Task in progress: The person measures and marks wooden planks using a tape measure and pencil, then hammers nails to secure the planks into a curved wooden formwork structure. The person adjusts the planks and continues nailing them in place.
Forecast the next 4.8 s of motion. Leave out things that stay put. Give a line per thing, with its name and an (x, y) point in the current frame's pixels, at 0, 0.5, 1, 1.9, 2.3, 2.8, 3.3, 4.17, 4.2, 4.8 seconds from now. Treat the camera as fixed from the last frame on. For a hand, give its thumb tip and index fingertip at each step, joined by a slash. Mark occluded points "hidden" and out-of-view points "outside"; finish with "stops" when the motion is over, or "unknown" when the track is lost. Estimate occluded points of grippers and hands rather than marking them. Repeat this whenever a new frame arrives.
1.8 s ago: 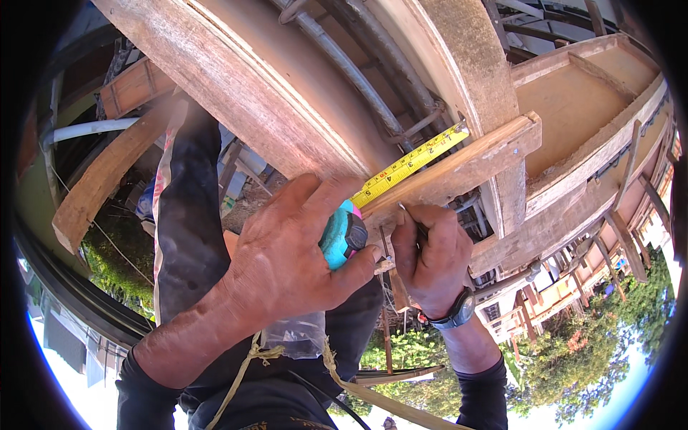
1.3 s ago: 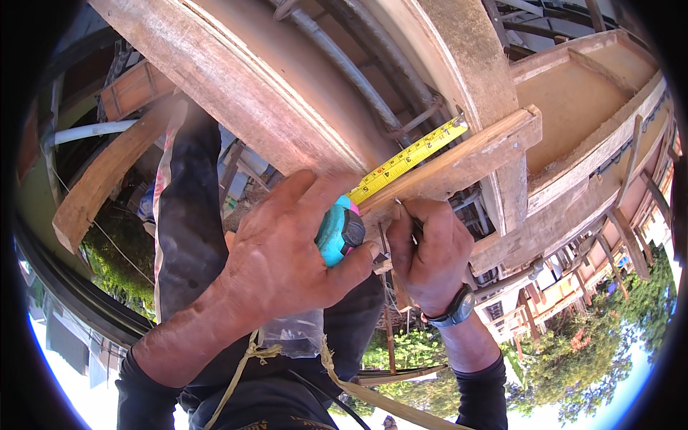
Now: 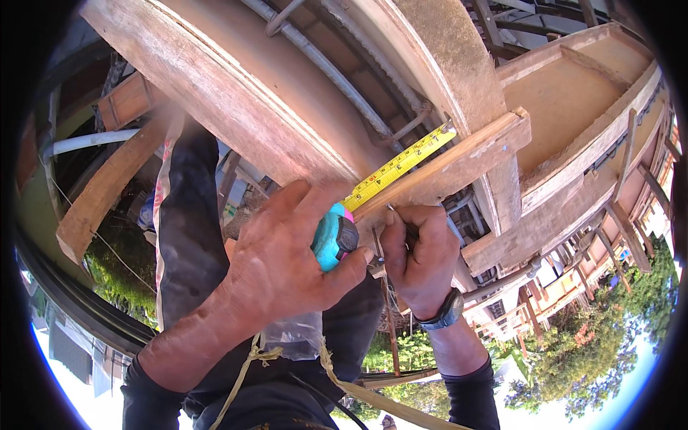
turquoise and pink tape measure: (334, 238) (328, 231) (215, 168) (115, 68) (93, 102) hidden hidden hidden (66, 65) (81, 84)
left hand: (347, 251)/(341, 186) (345, 254)/(338, 187) (210, 145)/(232, 107) (93, 45)/(128, 32) (85, 61)/(122, 48) unknown
right hand: (384, 223)/(401, 215) (453, 229)/(447, 242) (489, 121)/(503, 131) (501, 126)/(503, 138) (429, 42)/(450, 56) unknown

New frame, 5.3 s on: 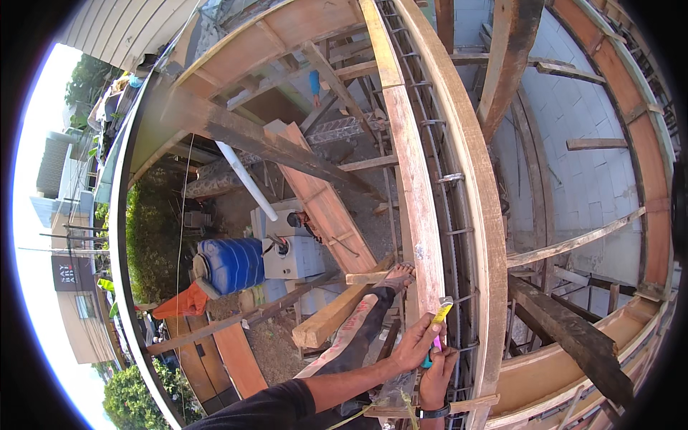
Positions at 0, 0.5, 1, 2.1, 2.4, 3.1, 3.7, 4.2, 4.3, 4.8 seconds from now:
turquoise and pink tape measure: (432, 348) (430, 340) (447, 247) (458, 214) stops
short wooden plank: (451, 407) (451, 407) (451, 407) (451, 407) (451, 407) (452, 418) (419, 386) (417, 377) (417, 377) (427, 385)
left hand: (437, 326)/(442, 326) (434, 327)/(433, 323) (455, 236)/(436, 231) (430, 364)/(420, 351) (429, 386)/(426, 399) (417, 400)/(409, 412) (381, 398)/(376, 384) (375, 398)/(372, 380) (376, 397)/(370, 382) (389, 399)/(387, 393)
right hand: (436, 350)/(438, 353) (443, 342)/(442, 342) (465, 346)/(453, 349) outside outside/(382, 429) outside (438, 415)/(435, 419) stops

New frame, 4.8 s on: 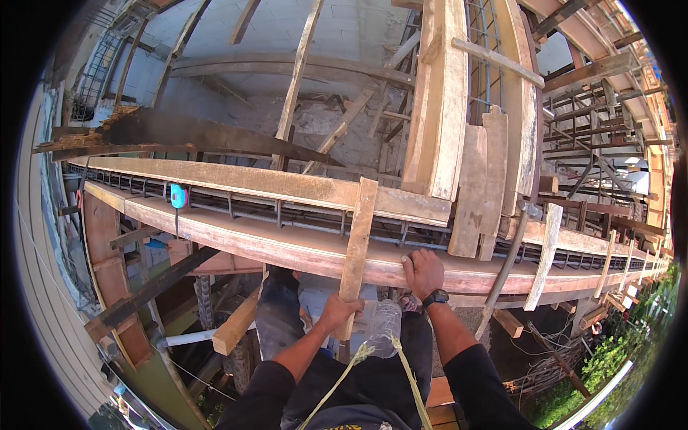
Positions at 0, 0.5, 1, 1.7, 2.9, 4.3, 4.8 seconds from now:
left hand: (362, 302)/(359, 301) (366, 303)/(359, 302) (365, 298)/(357, 296) (362, 291)/(346, 280) (362, 294)/(338, 287) (361, 298)/(355, 290) (361, 298)/(356, 291)

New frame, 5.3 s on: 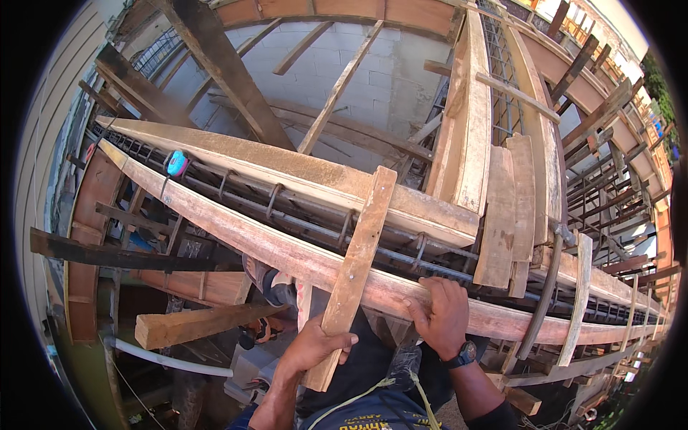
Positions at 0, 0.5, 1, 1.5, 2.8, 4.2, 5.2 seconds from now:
ball-peen hammer: (548, 282) (548, 282) (548, 282) (548, 282) (548, 282) (548, 282) (553, 266)
left hand: (357, 338)/(351, 329) (354, 344)/(349, 328) (346, 329)/(335, 325) (362, 164)/(347, 172) (363, 158)/(339, 173) (363, 160)/(344, 176) (357, 158)/(338, 174)
right hand: (410, 303)/(425, 283) (400, 326)/(426, 284) (392, 322)/(422, 282) (388, 322)/(422, 281) (390, 321)/(422, 285) (390, 189)/(411, 196) (561, 279)/(563, 275)

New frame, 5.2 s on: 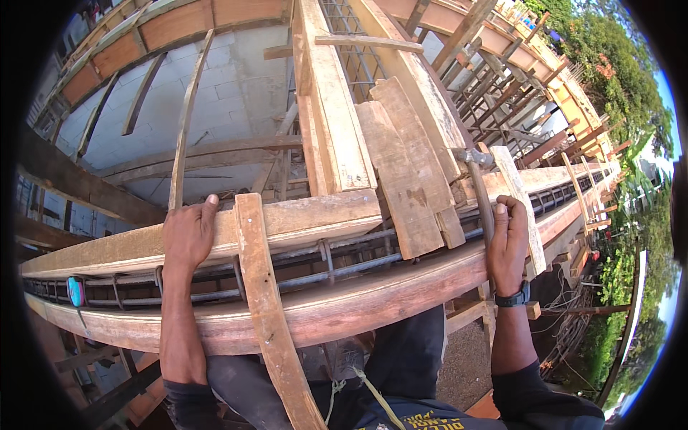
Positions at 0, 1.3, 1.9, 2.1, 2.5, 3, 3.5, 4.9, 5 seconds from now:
ball-peen hammer: (482, 197) (395, 308) (374, 329) (382, 329) (360, 323) (371, 308) (358, 323) (398, 304) (450, 300)
left hand: (213, 196)/(207, 220) (226, 193)/(218, 221) (228, 190)/(222, 216) stops
right hand: (499, 207)/(497, 202) (414, 355)/(415, 342) (405, 367)/(408, 342) (403, 371)/(411, 352) (394, 367)/(409, 348) (396, 358)/(410, 346) (395, 372)/(405, 349) (412, 371)/(418, 355) (411, 374)/(418, 358)

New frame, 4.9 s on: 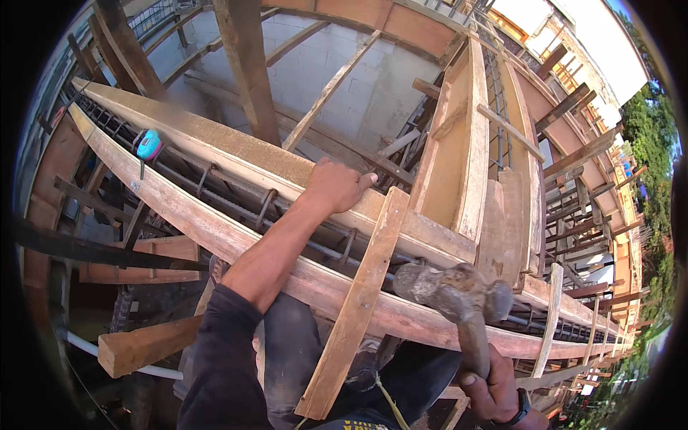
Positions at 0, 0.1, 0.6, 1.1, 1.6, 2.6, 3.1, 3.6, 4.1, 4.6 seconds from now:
ball-peen hammer: (470, 322) (507, 332) (412, 343) (463, 282) (423, 316) (467, 320) (420, 334) (532, 295) (453, 317) (439, 311)
right hand: (456, 375)/(458, 369) (457, 376)/(457, 370) (439, 380)/(444, 358) (466, 343)/(456, 353) (449, 369)/(458, 359) (456, 369)/(457, 352) (448, 379)/(457, 361) (497, 368)/(484, 360) (455, 375)/(457, 358) (456, 368)/(454, 361)

